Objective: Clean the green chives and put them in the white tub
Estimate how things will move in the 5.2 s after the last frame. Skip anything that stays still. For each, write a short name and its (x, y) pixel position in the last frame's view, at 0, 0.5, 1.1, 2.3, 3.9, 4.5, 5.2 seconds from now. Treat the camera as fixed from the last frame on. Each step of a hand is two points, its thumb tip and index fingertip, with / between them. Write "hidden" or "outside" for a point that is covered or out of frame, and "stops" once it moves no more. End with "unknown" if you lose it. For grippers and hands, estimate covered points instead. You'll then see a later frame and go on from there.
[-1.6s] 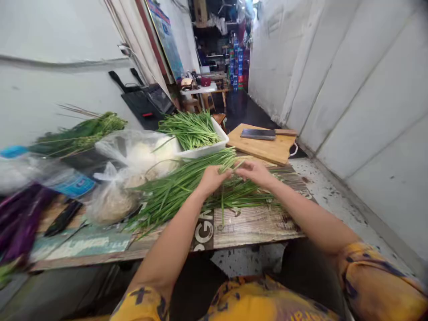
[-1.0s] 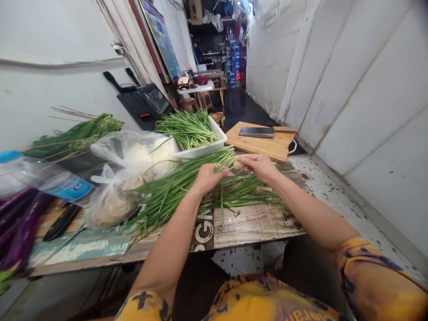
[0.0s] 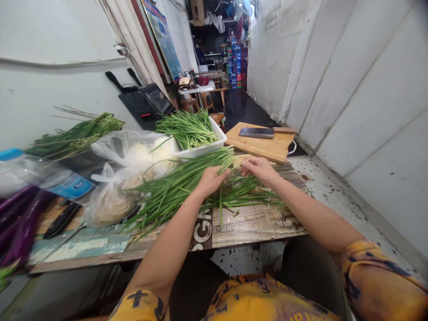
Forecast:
bunch of green chives: (195, 185) (194, 186) (193, 183) (193, 185) (197, 175) (193, 182) (195, 183)
left hand: (232, 171)/(228, 180) (229, 172)/(228, 178) (221, 166)/(221, 173) (229, 172)/(229, 172) (206, 152)/(207, 154) (226, 165)/(225, 167) (228, 171)/(228, 172)
right hand: (239, 164)/(240, 169) (248, 165)/(243, 160) (248, 159)/(252, 164) (237, 166)/(240, 170) (235, 158)/(235, 158) (238, 164)/(238, 167) (242, 167)/(238, 159)

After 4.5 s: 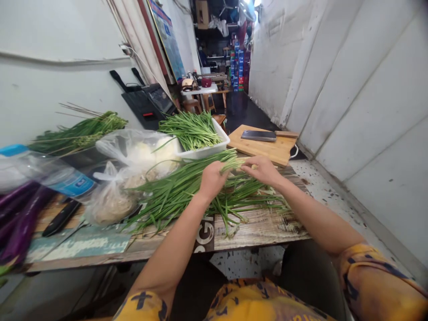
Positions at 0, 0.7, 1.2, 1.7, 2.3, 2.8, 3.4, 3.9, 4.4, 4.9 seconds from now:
left hand: (231, 166)/(229, 168) (232, 172)/(231, 174) (224, 166)/(224, 167) (205, 151)/(205, 152) (232, 168)/(232, 169) (236, 174)/(236, 175) (235, 172)/(233, 171) (231, 170)/(228, 169) (216, 161)/(218, 159) (234, 171)/(233, 174)
right hand: (242, 166)/(242, 169) (245, 169)/(242, 161) (249, 156)/(258, 162) (237, 156)/(237, 157) (242, 164)/(241, 161) (240, 175)/(244, 179) (237, 173)/(236, 174) (251, 161)/(254, 166) (236, 164)/(237, 164) (242, 168)/(241, 168)

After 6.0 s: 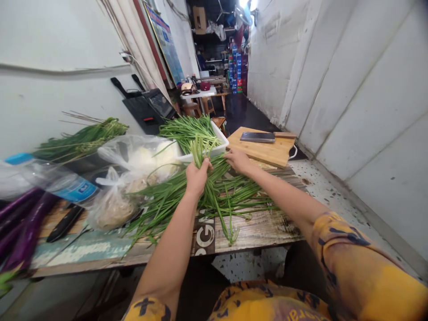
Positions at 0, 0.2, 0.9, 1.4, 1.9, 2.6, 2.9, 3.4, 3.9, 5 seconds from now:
bunch of green chives: (203, 178) (203, 179) (197, 187) (197, 187) (196, 188) (198, 182) (196, 185) (195, 186) (196, 187) (199, 183)
left hand: (208, 158)/(210, 163) (208, 159)/(209, 161) (226, 172)/(225, 172) (228, 174)/(227, 173) (229, 177)/(228, 175) (213, 163)/(211, 167) (216, 163)/(214, 165) (226, 169)/(224, 171) (229, 171)/(227, 175) (214, 163)/(212, 163)
right hand: (228, 160)/(224, 158) (226, 158)/(226, 161) (236, 165)/(234, 169) (240, 168)/(240, 173) (233, 173)/(234, 176) (235, 161)/(235, 162) (237, 166)/(238, 171) (239, 173)/(239, 175) (233, 169)/(235, 172) (231, 158)/(231, 161)

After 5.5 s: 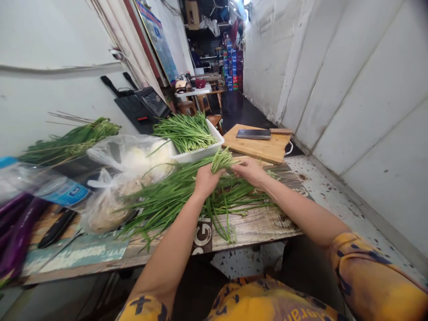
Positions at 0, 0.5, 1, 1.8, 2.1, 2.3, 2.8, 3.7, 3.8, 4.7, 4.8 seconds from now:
left hand: (223, 170)/(223, 168) (221, 171)/(221, 171) (222, 172)/(221, 174) (219, 168)/(219, 175) (221, 169)/(220, 176) (222, 169)/(221, 176) (205, 160)/(205, 165) (222, 170)/(221, 165) stops

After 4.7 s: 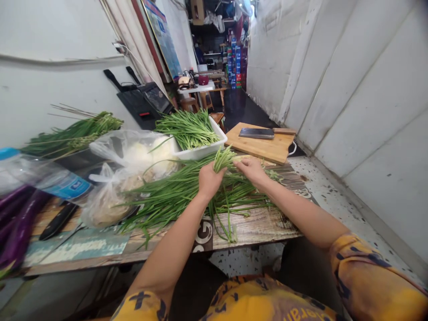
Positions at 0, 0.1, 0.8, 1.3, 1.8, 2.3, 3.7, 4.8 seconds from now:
left hand: (226, 168)/(224, 165) (226, 168)/(224, 165) (218, 162)/(218, 162) (225, 167)/(222, 162) (228, 171)/(229, 172) (224, 165)/(223, 164) (227, 170)/(227, 167) (221, 164)/(219, 160)
right hand: (233, 162)/(238, 171) (233, 162)/(235, 171) (233, 175)/(234, 175) (236, 165)/(235, 172) (235, 165)/(240, 174) (239, 163)/(237, 166) (233, 169)/(234, 171) (232, 165)/(231, 165)

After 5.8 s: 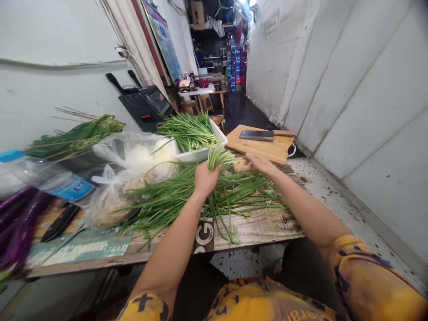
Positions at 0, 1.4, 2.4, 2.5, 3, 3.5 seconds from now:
left hand: (220, 165)/(219, 165) (224, 166)/(223, 162) (224, 169)/(223, 172) (224, 169)/(223, 173) (224, 168)/(222, 173) (216, 160)/(212, 159)
right hand: (242, 155)/(240, 161) (238, 155)/(239, 159) (230, 168)/(231, 166) (231, 171)/(231, 168) (240, 157)/(239, 170) (235, 157)/(233, 157)

